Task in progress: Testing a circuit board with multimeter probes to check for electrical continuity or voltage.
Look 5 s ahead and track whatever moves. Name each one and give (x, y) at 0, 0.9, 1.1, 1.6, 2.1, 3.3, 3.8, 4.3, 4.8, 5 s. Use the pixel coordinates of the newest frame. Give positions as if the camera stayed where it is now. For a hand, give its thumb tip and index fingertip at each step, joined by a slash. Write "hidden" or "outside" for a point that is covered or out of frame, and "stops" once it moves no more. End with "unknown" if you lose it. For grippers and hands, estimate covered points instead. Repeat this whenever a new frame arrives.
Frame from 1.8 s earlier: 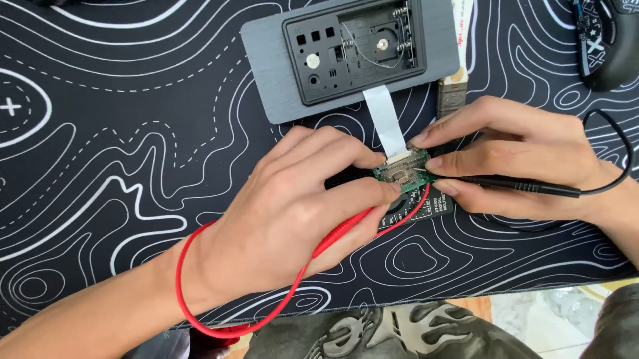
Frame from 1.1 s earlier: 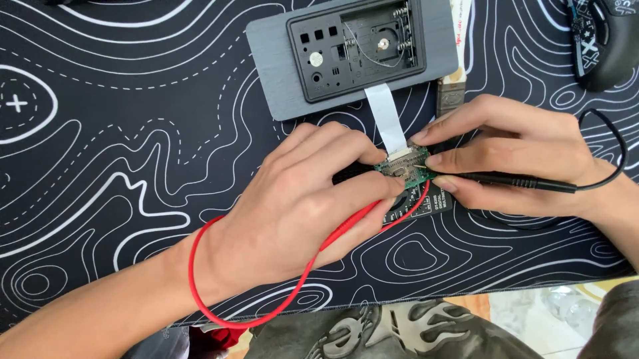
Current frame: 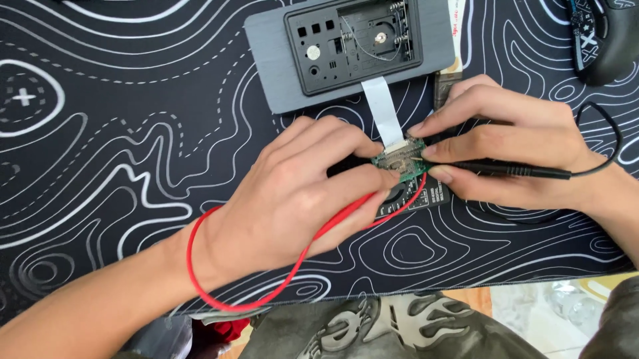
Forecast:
red multimeter probe: (345, 212) (339, 224) (335, 236) (339, 215) (340, 224) (335, 233) (339, 223) (343, 216) (344, 225) (344, 224)
black multimeter probe: (504, 169) (546, 131) (508, 180) (494, 182) (496, 187) (497, 188) (504, 188) (510, 185) (501, 181) (502, 185)
small green circuit board: (403, 162) (420, 156) (399, 194) (403, 186) (405, 188) (407, 190) (408, 184) (413, 182) (408, 184) (410, 188)
left hand: (388, 181)/(386, 180) (390, 198)/(400, 179) (380, 228)/(392, 207) (382, 214)/(383, 201) (382, 220)/(385, 208) (385, 225)/(382, 213) (382, 217)/(389, 206) (390, 214)/(404, 195) (387, 218)/(394, 204) (385, 221)/(392, 206)
right hand: (435, 174)/(426, 158) (457, 160)/(439, 133) (431, 197)/(414, 173) (426, 182)/(419, 171) (426, 184)/(419, 172) (425, 188)/(419, 179) (434, 184)/(427, 174) (432, 185)/(425, 173) (432, 184)/(424, 172) (437, 186)/(429, 176)

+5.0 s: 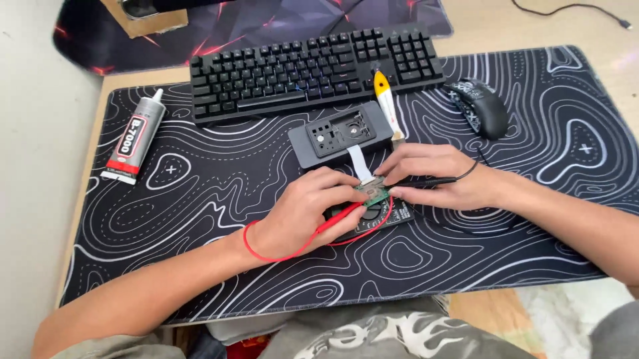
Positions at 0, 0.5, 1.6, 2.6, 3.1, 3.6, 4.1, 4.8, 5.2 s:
left hand: (362, 209)/(366, 204) (360, 213)/(368, 205) (363, 207)/(362, 200) (363, 196)/(365, 191) (364, 198)/(362, 193) (365, 197)/(366, 192) stops

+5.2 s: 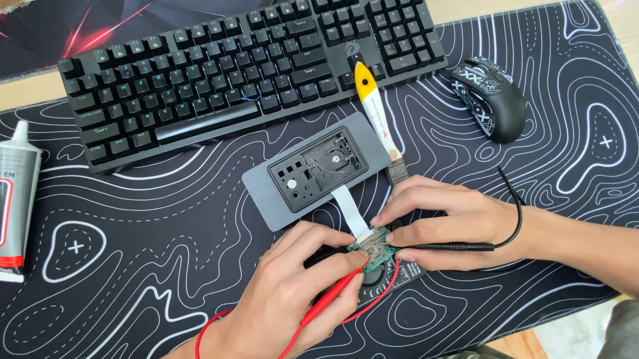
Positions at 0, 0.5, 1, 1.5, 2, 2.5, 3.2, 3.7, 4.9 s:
left hand: (360, 273)/(366, 258) (358, 272)/(364, 260) (361, 271)/(363, 261) (361, 278)/(364, 264) (360, 277)/(366, 261) (362, 281)/(364, 269) (357, 283)/(356, 275) (355, 283)/(353, 277) (360, 290)/(354, 282)

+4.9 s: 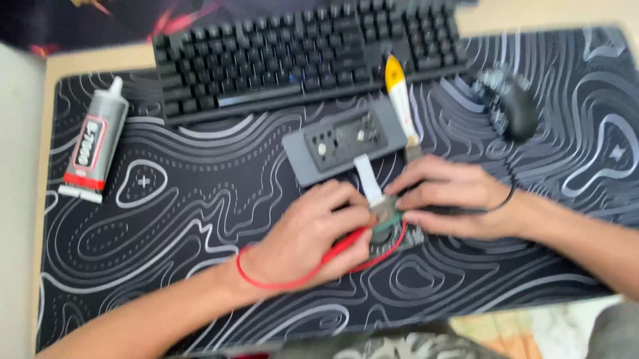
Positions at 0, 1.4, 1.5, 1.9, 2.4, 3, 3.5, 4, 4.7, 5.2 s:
left hand: (372, 232)/(368, 229) (374, 224)/(377, 219) (375, 224)/(377, 218) (375, 222)/(378, 219) stops

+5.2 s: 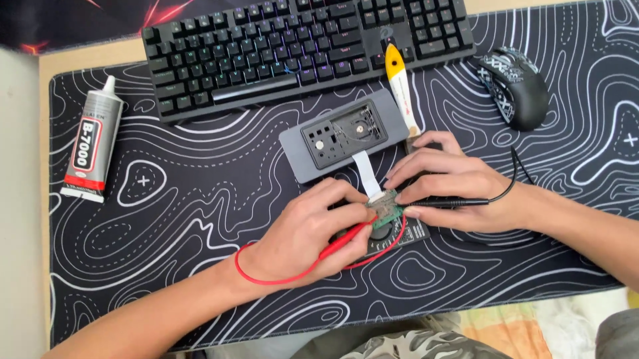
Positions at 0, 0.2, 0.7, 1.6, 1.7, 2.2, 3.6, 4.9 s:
left hand: (372, 226)/(375, 220) (371, 232)/(374, 223) (374, 226)/(366, 228) (370, 218)/(369, 216) stops

